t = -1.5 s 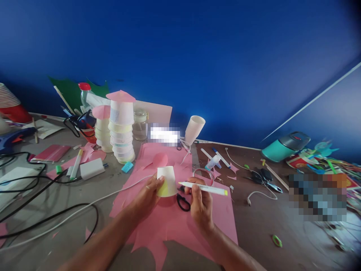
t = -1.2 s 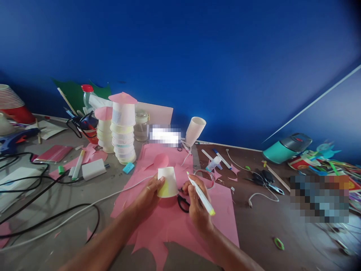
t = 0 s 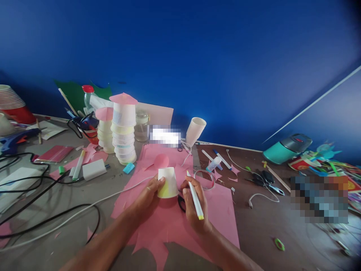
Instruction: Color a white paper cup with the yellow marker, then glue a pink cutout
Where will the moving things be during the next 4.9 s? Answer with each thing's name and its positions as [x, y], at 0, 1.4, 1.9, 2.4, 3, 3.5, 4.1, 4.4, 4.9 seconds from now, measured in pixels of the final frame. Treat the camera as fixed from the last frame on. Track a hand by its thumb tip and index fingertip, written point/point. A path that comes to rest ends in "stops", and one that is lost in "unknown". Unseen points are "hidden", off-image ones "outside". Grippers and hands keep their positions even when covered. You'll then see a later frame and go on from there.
white marker with yellow tip: [195, 196] [194, 196] [193, 197] [193, 196] [197, 168] [173, 148] [180, 152] [212, 172] [206, 202]
right hand: [186, 189]/[182, 181] [184, 190]/[181, 182] [183, 191]/[181, 181] [185, 189]/[181, 180] [189, 163]/[188, 152] [172, 144]/[167, 139] [177, 146]/[176, 140] [204, 164]/[199, 158] [194, 195]/[186, 197]

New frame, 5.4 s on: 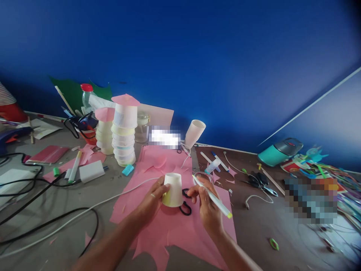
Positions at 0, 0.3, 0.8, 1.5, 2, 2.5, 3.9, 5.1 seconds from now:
white marker with yellow tip: [213, 197] [209, 195] [204, 203] [200, 207] [203, 205] [205, 204] [202, 205] [205, 203]
left hand: [171, 185]/[175, 179] [170, 183]/[175, 179] [170, 181]/[170, 185] [169, 182]/[174, 180] [168, 182]/[172, 183] [169, 181]/[173, 183] [172, 183]/[175, 187] [171, 182]/[174, 184]
right hand: [202, 185]/[195, 179] [200, 186]/[194, 178] [195, 197]/[187, 198] [189, 200]/[183, 206] [193, 199]/[186, 203] [194, 197]/[187, 201] [195, 201]/[185, 199] [196, 196]/[188, 199]

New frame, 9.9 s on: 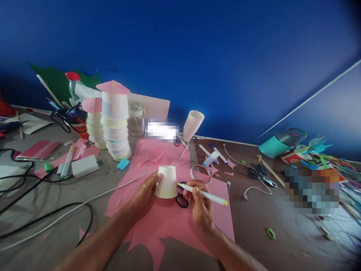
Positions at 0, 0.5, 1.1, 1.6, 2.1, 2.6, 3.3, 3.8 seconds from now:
white marker with yellow tip: [202, 193] [198, 202] [196, 205] [194, 204] [195, 202] stops
right hand: [196, 187]/[187, 187] [188, 194]/[182, 185] [187, 201]/[176, 196] [185, 198]/[175, 200] [187, 197]/[178, 199] stops

